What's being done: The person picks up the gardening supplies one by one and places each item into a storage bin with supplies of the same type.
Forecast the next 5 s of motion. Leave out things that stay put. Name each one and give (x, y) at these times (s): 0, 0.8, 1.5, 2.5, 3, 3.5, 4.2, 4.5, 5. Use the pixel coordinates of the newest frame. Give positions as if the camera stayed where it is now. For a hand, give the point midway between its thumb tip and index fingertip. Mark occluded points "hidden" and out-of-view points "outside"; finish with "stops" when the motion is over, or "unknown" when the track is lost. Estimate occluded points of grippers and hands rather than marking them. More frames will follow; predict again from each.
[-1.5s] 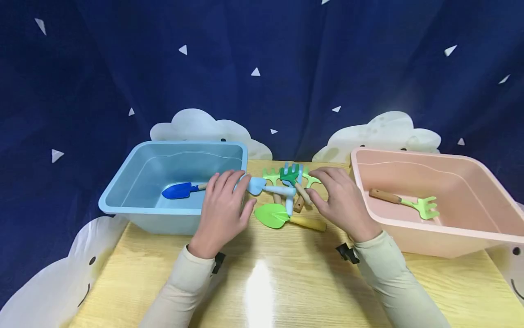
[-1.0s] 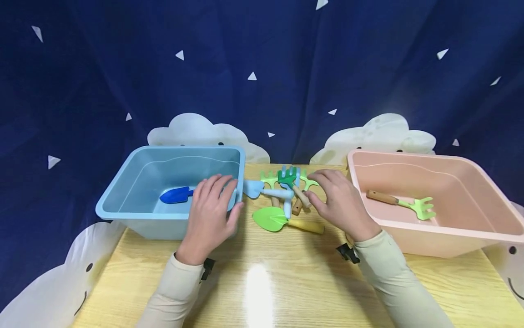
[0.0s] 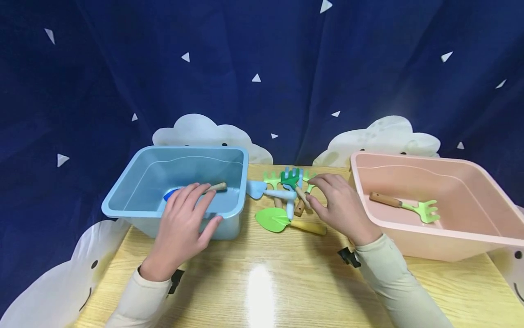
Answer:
left hand: (221, 203) (193, 211) (189, 217) stops
right hand: (310, 188) (298, 192) (299, 197) (308, 201) (308, 201) (307, 201) (301, 200) (295, 197) (284, 190)

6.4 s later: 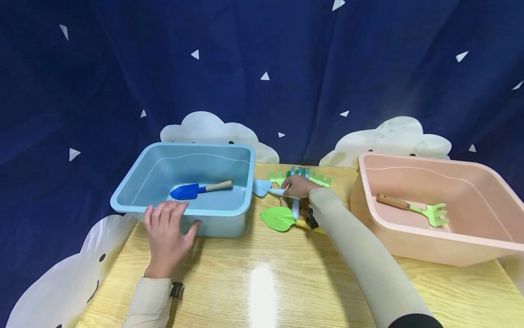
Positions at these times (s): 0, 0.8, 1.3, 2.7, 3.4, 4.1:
light blue toy trowel: (275, 190) (277, 190) (278, 190) (282, 167) (268, 156) (239, 140)
right hand: (285, 192) (284, 191) (287, 190) (291, 174) (278, 165) (253, 147)

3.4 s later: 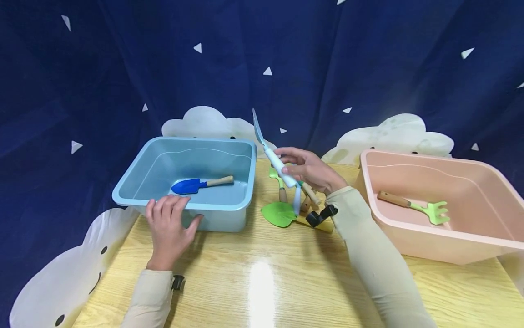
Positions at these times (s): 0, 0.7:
light blue toy trowel: (270, 152) (241, 135)
right hand: (280, 161) (255, 143)

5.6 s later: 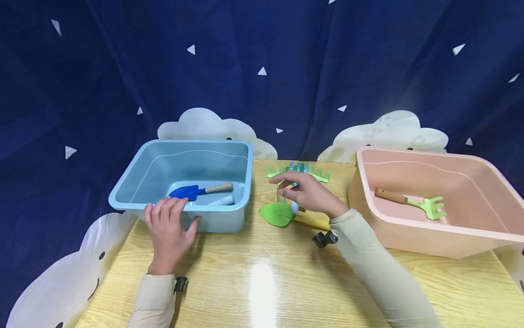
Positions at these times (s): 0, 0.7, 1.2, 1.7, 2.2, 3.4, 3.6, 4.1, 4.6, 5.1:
right hand: (278, 187) (297, 209) (306, 214) (306, 220) (301, 223) stops

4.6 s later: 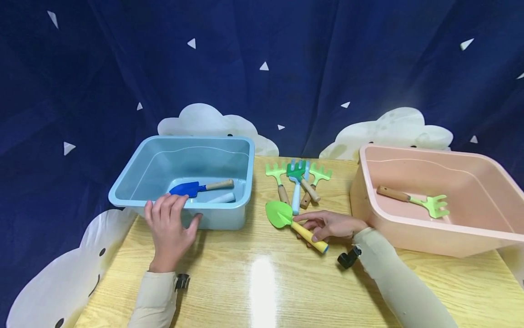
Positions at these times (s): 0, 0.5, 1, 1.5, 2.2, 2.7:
green trowel with yellow handle: (293, 224) (293, 219) (285, 184) (282, 181) (252, 153) (239, 143)
right hand: (304, 230) (304, 226) (297, 193) (292, 189) (264, 162) (252, 150)

